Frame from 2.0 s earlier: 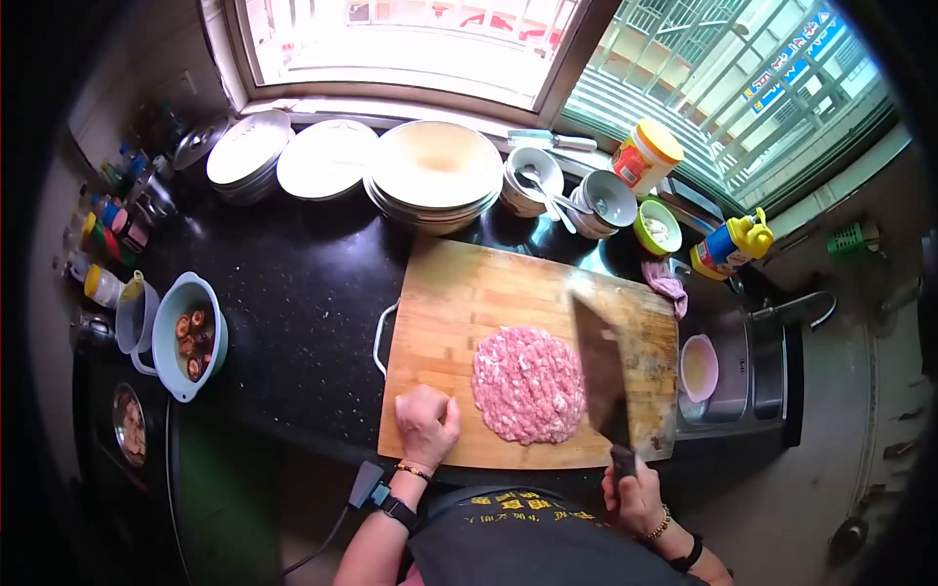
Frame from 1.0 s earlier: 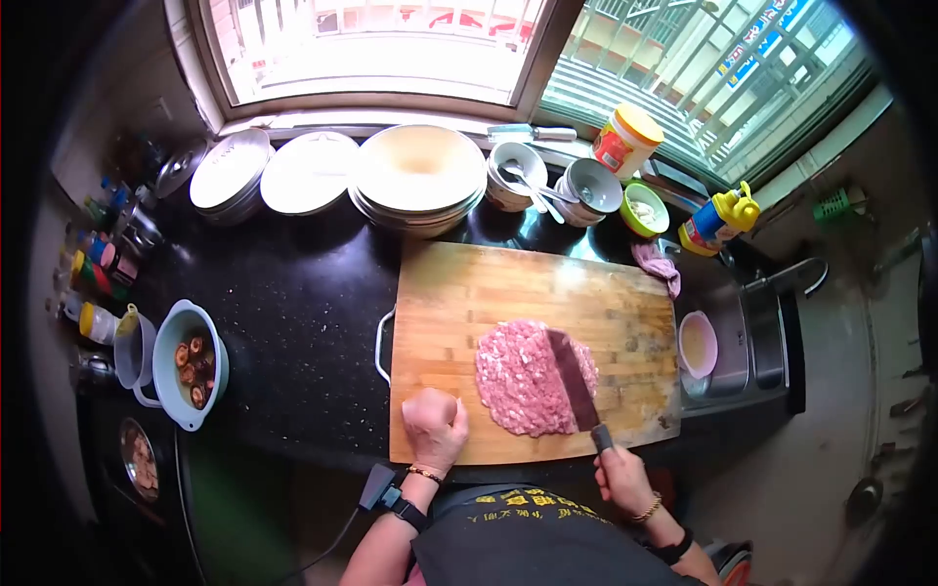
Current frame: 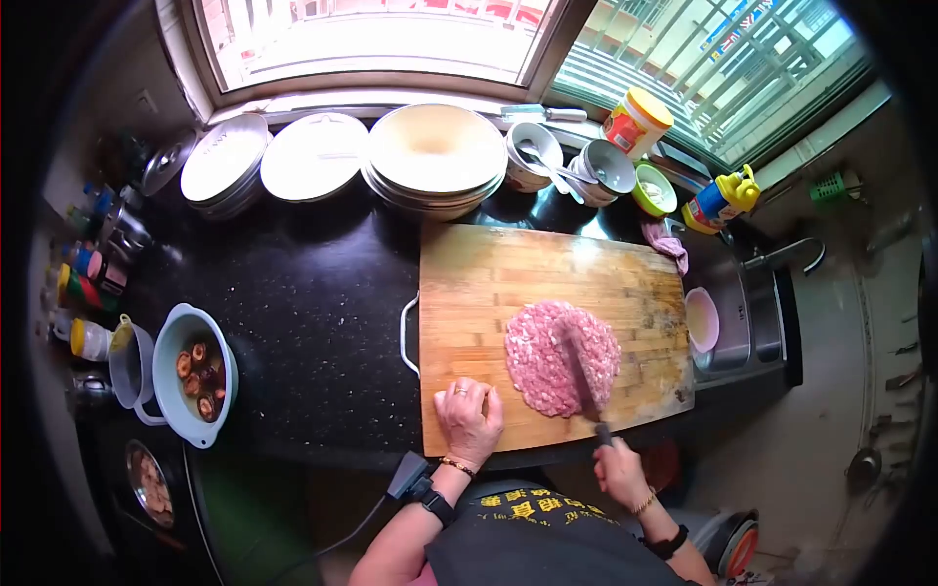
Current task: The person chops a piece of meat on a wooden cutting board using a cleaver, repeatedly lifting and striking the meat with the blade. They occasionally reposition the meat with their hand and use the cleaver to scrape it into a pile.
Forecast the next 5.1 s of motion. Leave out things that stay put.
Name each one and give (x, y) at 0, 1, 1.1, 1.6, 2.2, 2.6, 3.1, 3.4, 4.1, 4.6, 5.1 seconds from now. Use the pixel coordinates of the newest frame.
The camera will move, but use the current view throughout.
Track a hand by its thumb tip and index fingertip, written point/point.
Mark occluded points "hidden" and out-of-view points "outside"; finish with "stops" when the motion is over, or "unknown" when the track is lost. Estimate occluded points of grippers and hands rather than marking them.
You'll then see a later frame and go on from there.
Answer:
cleaver with black handle: (582, 381) (608, 354) (634, 354) (584, 406) (598, 399) (582, 375) (596, 360) (559, 402) (632, 365) (628, 363) (553, 331)
pile of pink minced meat: (560, 359) (565, 353) (575, 357) (579, 351) (580, 347) (575, 340) (581, 333) (576, 335) (576, 335) (578, 337) (558, 334)
left hand: (493, 393)/(489, 396) (482, 392)/(472, 381) (483, 392)/(471, 379) (475, 386)/(462, 376) (477, 382)/(458, 375) (476, 382)/(460, 375) (477, 383)/(463, 377) (473, 384)/(460, 376) (481, 387)/(476, 380) stops
right hand: (612, 449)/(604, 458) (632, 412)/(614, 432) (648, 420)/(634, 438) (649, 419)/(653, 407) (660, 403)/(659, 398) (645, 381)/(646, 375) (663, 385)/(667, 382) (630, 409)/(632, 413) (668, 418)/(651, 436) (629, 415)/(611, 429) (558, 413)/(579, 405)

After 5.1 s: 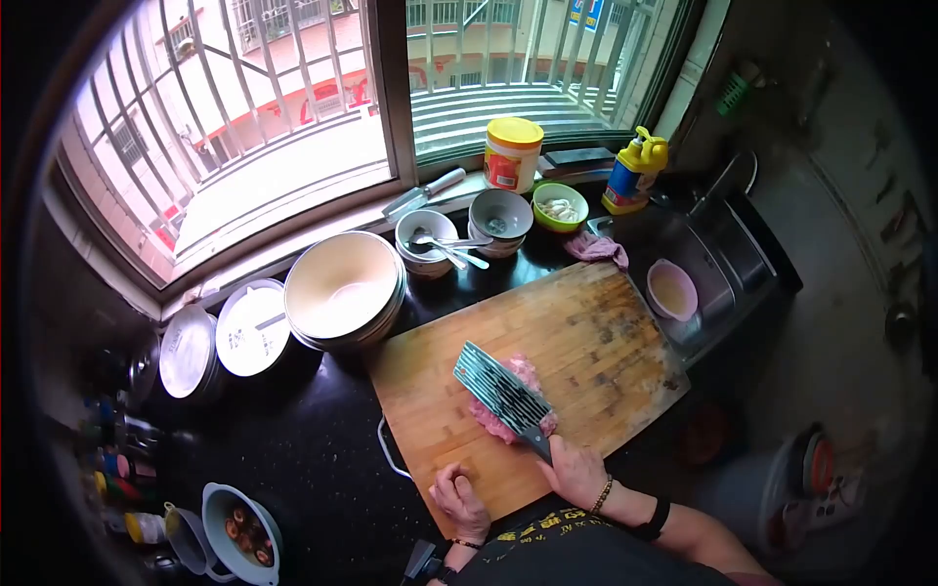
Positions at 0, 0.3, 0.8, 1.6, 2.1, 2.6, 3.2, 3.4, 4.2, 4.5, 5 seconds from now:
cleaver with black handle: (506, 398) (517, 427) (520, 378) (534, 335) (535, 349) (538, 354) (530, 368) (536, 345) (542, 362) (569, 331) (529, 390)
right hand: (540, 466)/(556, 452) (567, 494)/(571, 458) (587, 434)/(580, 406) (598, 384)/(588, 361) (593, 383)/(585, 362) (595, 389)/(589, 373) (587, 404)/(580, 385) (596, 398)/(589, 379) (598, 406)/(593, 387) (608, 405)/(604, 385) (592, 421)/(589, 406)

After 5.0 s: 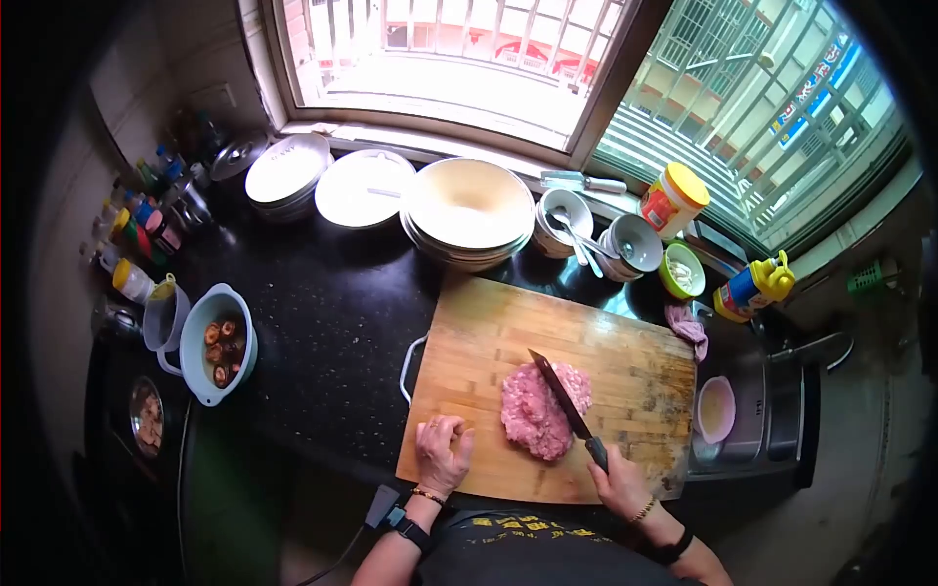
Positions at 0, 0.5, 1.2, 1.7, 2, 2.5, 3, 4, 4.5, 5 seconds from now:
cleaver with black handle: (564, 401) (589, 382) (571, 385) (591, 366) (586, 367) (631, 382) (568, 391) (559, 381) (536, 392) (561, 382)
right hand: (596, 464)/(602, 450) (617, 459)/(620, 446) (606, 453)/(611, 440) (598, 452)/(607, 435) (606, 447)/(612, 432) (618, 457)/(624, 441) (607, 442)/(614, 432) (594, 438)/(598, 426) (586, 443)/(592, 432) (606, 455)/(613, 442)

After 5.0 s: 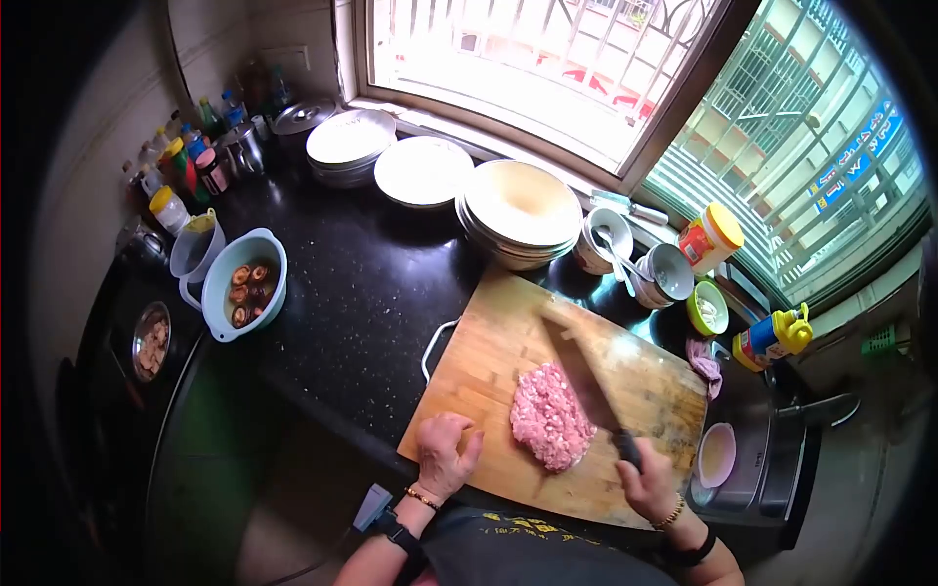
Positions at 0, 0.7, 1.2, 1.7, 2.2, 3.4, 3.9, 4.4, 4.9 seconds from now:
cleaver with black handle: (585, 384) (562, 407) (579, 378) (610, 415) (572, 437) (550, 430) (579, 423) (532, 444) (528, 432)
right hand: (616, 463)/(625, 452) (601, 465)/(612, 455) (598, 468)/(608, 456) (605, 483)/(612, 472) (604, 502)/(611, 494) (585, 509)/(594, 493) (584, 514)/(592, 498) (559, 507)/(575, 502) (558, 507)/(572, 499)

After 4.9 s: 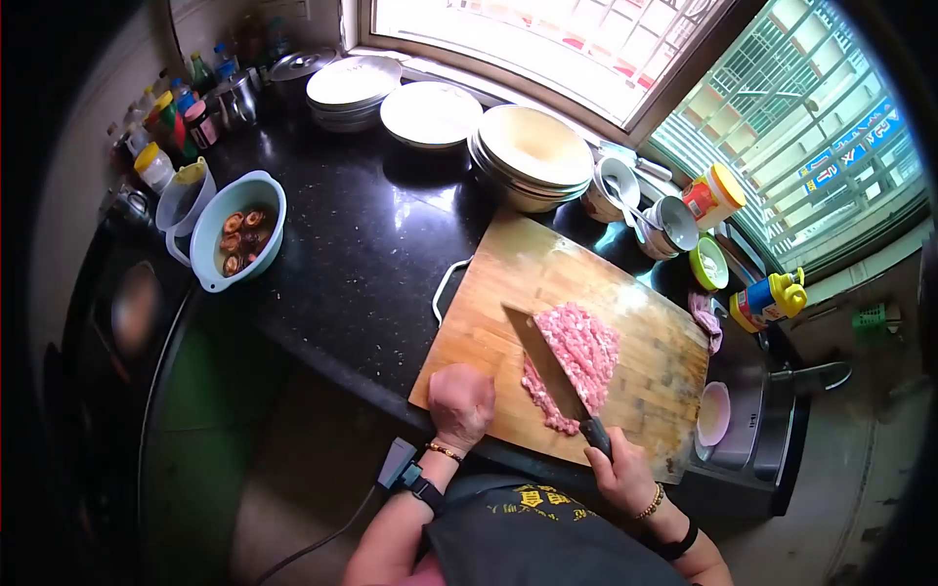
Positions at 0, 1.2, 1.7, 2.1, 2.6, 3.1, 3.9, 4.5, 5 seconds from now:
cleaver with black handle: (551, 372) (521, 340) (508, 353) (544, 393) (565, 397) (591, 381) (597, 394) (592, 381) (675, 362)
right hand: (587, 452)/(599, 442) (553, 423)/(569, 414) (552, 418)/(565, 411) (581, 455)/(596, 448) (601, 465)/(609, 453) (613, 473)/(620, 458) (607, 474)/(613, 458) (626, 454)/(631, 441) (653, 450)/(656, 442)

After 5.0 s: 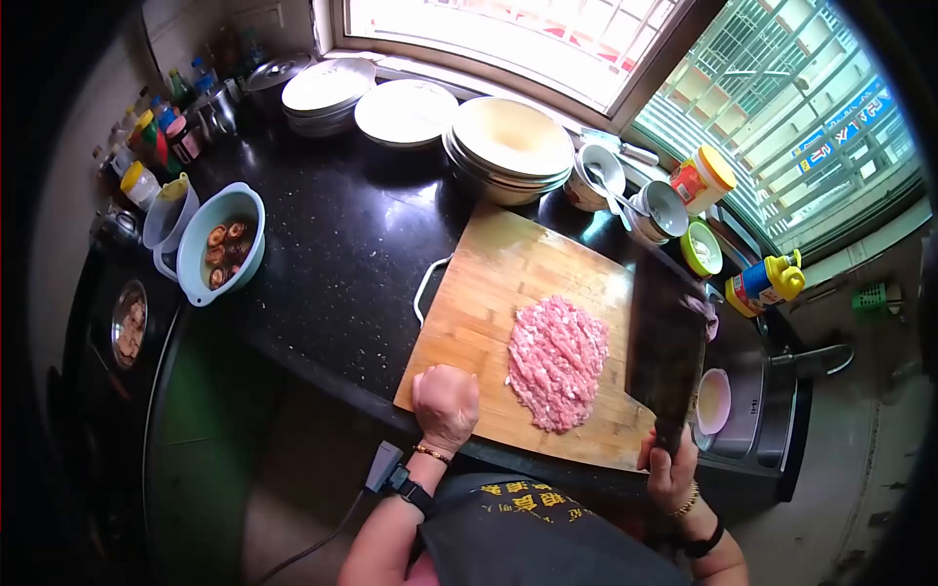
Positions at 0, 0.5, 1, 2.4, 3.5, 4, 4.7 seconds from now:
cleaver with black handle: (665, 355) (591, 373) (569, 379) (540, 377) (585, 391) (582, 370) (601, 362)
right hand: (644, 448)/(647, 438) (617, 440)/(628, 429) (612, 446)/(621, 436) (584, 445)/(593, 436) (611, 462)/(620, 447) (623, 429)/(632, 421) (609, 433)/(620, 426)

